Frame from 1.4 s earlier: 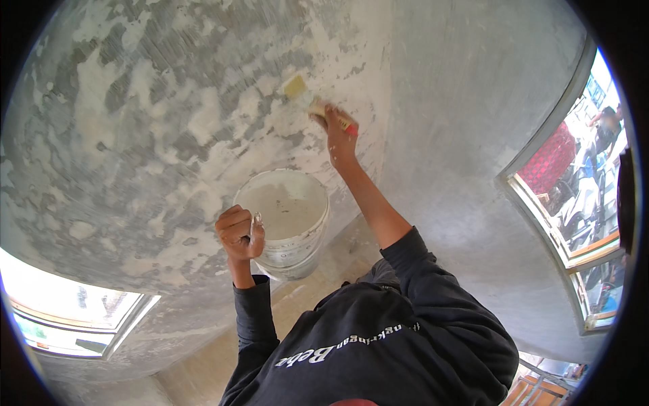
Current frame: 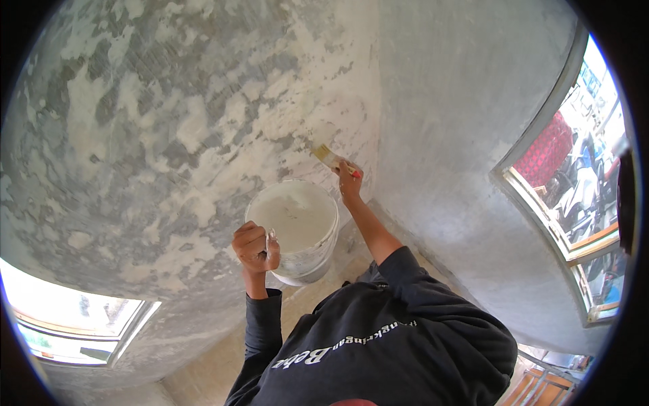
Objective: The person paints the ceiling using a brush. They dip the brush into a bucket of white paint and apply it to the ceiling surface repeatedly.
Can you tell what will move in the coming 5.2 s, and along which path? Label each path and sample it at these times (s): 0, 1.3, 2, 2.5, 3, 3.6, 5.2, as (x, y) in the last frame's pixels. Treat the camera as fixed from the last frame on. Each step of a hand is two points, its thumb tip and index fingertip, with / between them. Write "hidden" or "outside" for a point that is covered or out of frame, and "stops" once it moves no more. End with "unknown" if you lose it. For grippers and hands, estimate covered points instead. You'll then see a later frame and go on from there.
white plastic paint bucket: (294, 230) (289, 237) (286, 237) (288, 242) (286, 242) (283, 243) (368, 285)
paintbrush with red-tipped wooden handle: (336, 162) (319, 169) (314, 165) (327, 153) (324, 137) (298, 124) (363, 269)
left hand: (271, 235)/(264, 247) (265, 241)/(259, 252) (264, 242)/(257, 252) (268, 244)/(261, 255) (266, 245)/(260, 255) (261, 245)/(257, 255) (364, 291)/(349, 295)
right hand: (341, 163)/(337, 162) (318, 164)/(314, 164) (319, 164)/(313, 164) (324, 145)/(319, 145) (329, 139)/(325, 136) (301, 114)/(293, 115) (362, 274)/(366, 272)

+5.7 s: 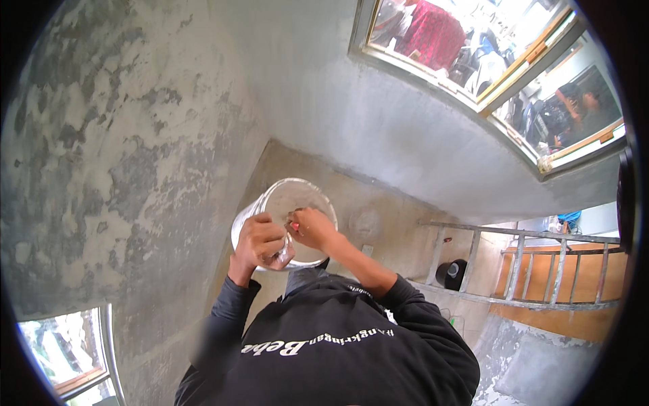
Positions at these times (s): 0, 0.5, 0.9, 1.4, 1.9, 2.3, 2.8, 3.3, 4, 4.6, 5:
white plastic paint bucket: (285, 221) (290, 236) (289, 239) (284, 225) (239, 177) (206, 145) (178, 129) (162, 79) (168, 64) (162, 75) (164, 75)
paintbrush with red-tipped wooden handle: (293, 223) (286, 230) (286, 230) (300, 192) (290, 142) (241, 105) (206, 99) (183, 20) outside (189, 9) outside
left hand: (290, 243)/(272, 248) (288, 269)/(265, 274) (281, 261)/(262, 271) (262, 236)/(251, 243) (216, 198)/(208, 209) (191, 168)/(180, 179) (165, 141)/(153, 155) (132, 105)/(137, 114) (139, 87)/(141, 97) (130, 92)/(137, 109) (137, 93)/(142, 107)
right hand: (290, 224)/(295, 225) (283, 231)/(290, 233) (282, 234)/(288, 236) (309, 181)/(310, 187) (305, 117)/(302, 127) (244, 91)/(250, 99) (200, 103)/(207, 100) (201, 2)/(191, 14) outside (189, 3)/(191, 6) outside

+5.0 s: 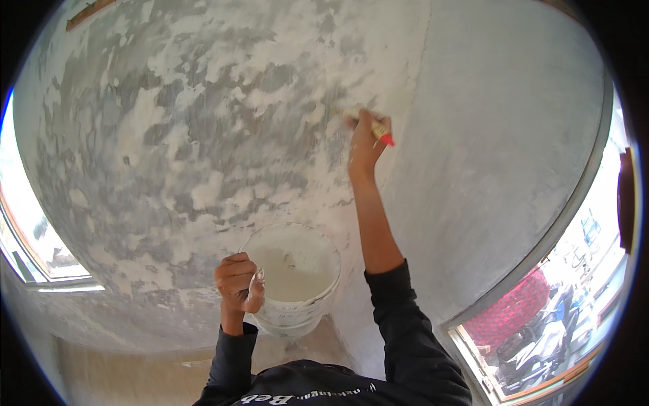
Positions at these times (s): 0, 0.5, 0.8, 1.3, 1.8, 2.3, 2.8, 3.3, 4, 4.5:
white plastic paint bucket: (291, 278) (297, 281) (297, 279) (288, 283) (288, 284) (286, 285) (291, 284) (305, 277) (310, 278) (313, 283)
paintbrush with red-tipped wooden handle: (365, 122) (354, 161) (344, 219) (348, 145) (333, 208) (340, 213) (331, 251) (343, 276) (348, 281) (350, 284)
left hand: (260, 275)/(256, 280) (266, 277)/(262, 282) (266, 275)/(260, 282) (260, 286)/(251, 291) (262, 287)/(255, 293) (262, 278)/(254, 290) (250, 279)/(253, 283) (250, 263)/(261, 252) (266, 275)/(277, 270) (251, 281)/(274, 261)
right hand: (369, 111)/(369, 119) (358, 161)/(358, 164) (349, 215)/(348, 220) (353, 140)/(354, 144) (338, 206)/(336, 209) (339, 204)/(338, 207) (347, 241)/(344, 245) (361, 261)/(354, 276) (366, 268)/(359, 281) (368, 271)/(359, 284)

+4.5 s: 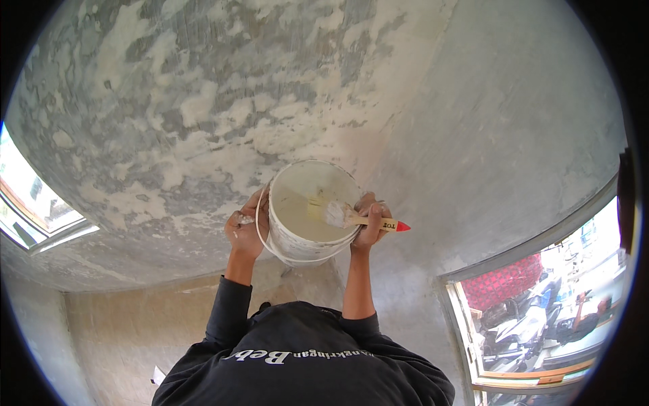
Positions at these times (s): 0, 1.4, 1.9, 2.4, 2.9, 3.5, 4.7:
white plastic paint bucket: (313, 211) (298, 227) (295, 230) (302, 230) (316, 231) (340, 238) (326, 235)
paintbrush with red-tipped wooden handle: (354, 217) (333, 212) (305, 223) (310, 225) (309, 230) (343, 236) (355, 231)
left hand: (244, 207)/(271, 184) (242, 182)/(270, 179) (249, 188)/(272, 187) (260, 189)/(281, 188) (275, 185)/(297, 187) (308, 185)/(329, 189) (298, 183)/(315, 188)
right hand: (376, 205)/(364, 218) (330, 204)/(332, 213) (300, 226)/(310, 235) (305, 226)/(315, 236) (315, 219)/(311, 233) (353, 222)/(336, 232) (352, 233)/(360, 235)

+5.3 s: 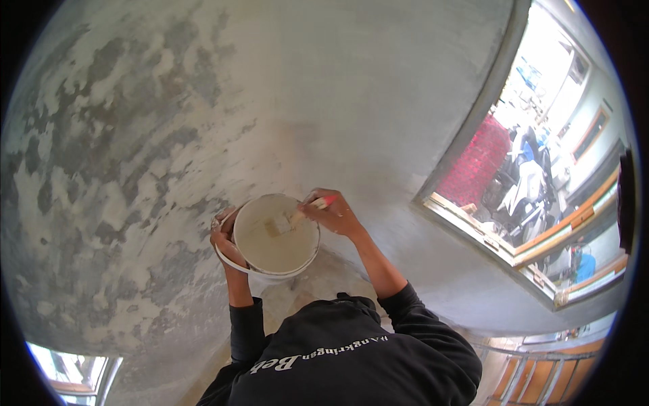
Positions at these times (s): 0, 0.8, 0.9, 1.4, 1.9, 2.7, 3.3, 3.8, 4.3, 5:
white plastic paint bucket: (275, 238) (237, 255) (236, 258) (237, 265) (224, 273) (224, 278) (238, 271) (244, 277) (245, 279) (241, 285)
paintbrush with red-tipped wooden handle: (297, 216) (238, 132) (244, 152) (256, 177) (231, 149) (251, 124) (278, 198) (249, 152) (272, 212) (252, 201)
left hand: (212, 220)/(232, 209) (170, 263)/(185, 242) (169, 267)/(186, 246) (171, 269)/(189, 248) (163, 273)/(178, 255) (162, 271)/(186, 255) (178, 264)/(194, 251) (185, 276)/(200, 261) (187, 277)/(201, 264) (184, 284)/(196, 270)
right hand: (304, 207)/(309, 209) (251, 138)/(247, 139) (256, 157)/(252, 158) (261, 170)/(257, 181) (242, 150)/(237, 148) (261, 124)/(252, 128) (279, 191)/(276, 193) (259, 153)/(253, 158) (273, 207)/(271, 211) (259, 202)/(255, 203)

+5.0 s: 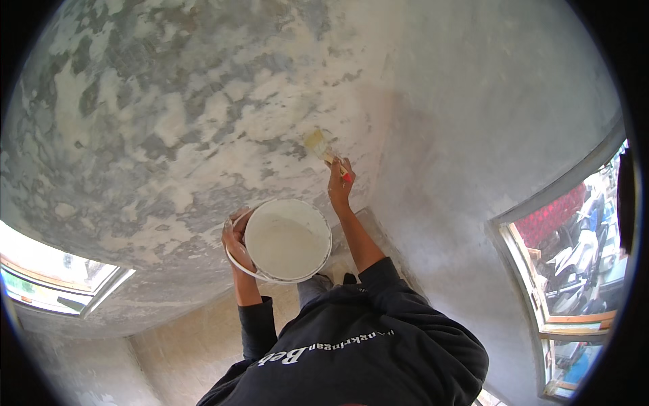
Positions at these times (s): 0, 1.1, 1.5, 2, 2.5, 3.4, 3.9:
white plastic paint bucket: (287, 240) (308, 226) (330, 221) (350, 215) (352, 217) (339, 223) (320, 232)
paintbrush with red-tipped wooden handle: (329, 155) (357, 163) (386, 199) (357, 211) (351, 208) (344, 212) (342, 219)
left hand: (226, 220)/(245, 209) (248, 197)/(270, 191) (280, 184)/(302, 181) (314, 174)/(331, 174) (322, 181)/(336, 178) (307, 203)/(312, 189) (283, 202)/(299, 195)
right hand: (335, 159)/(331, 159) (367, 166)/(362, 162) (402, 196)/(392, 196) (355, 211)/(361, 217) (348, 211)/(354, 218) (336, 213)/(346, 217) (331, 217)/(334, 217)

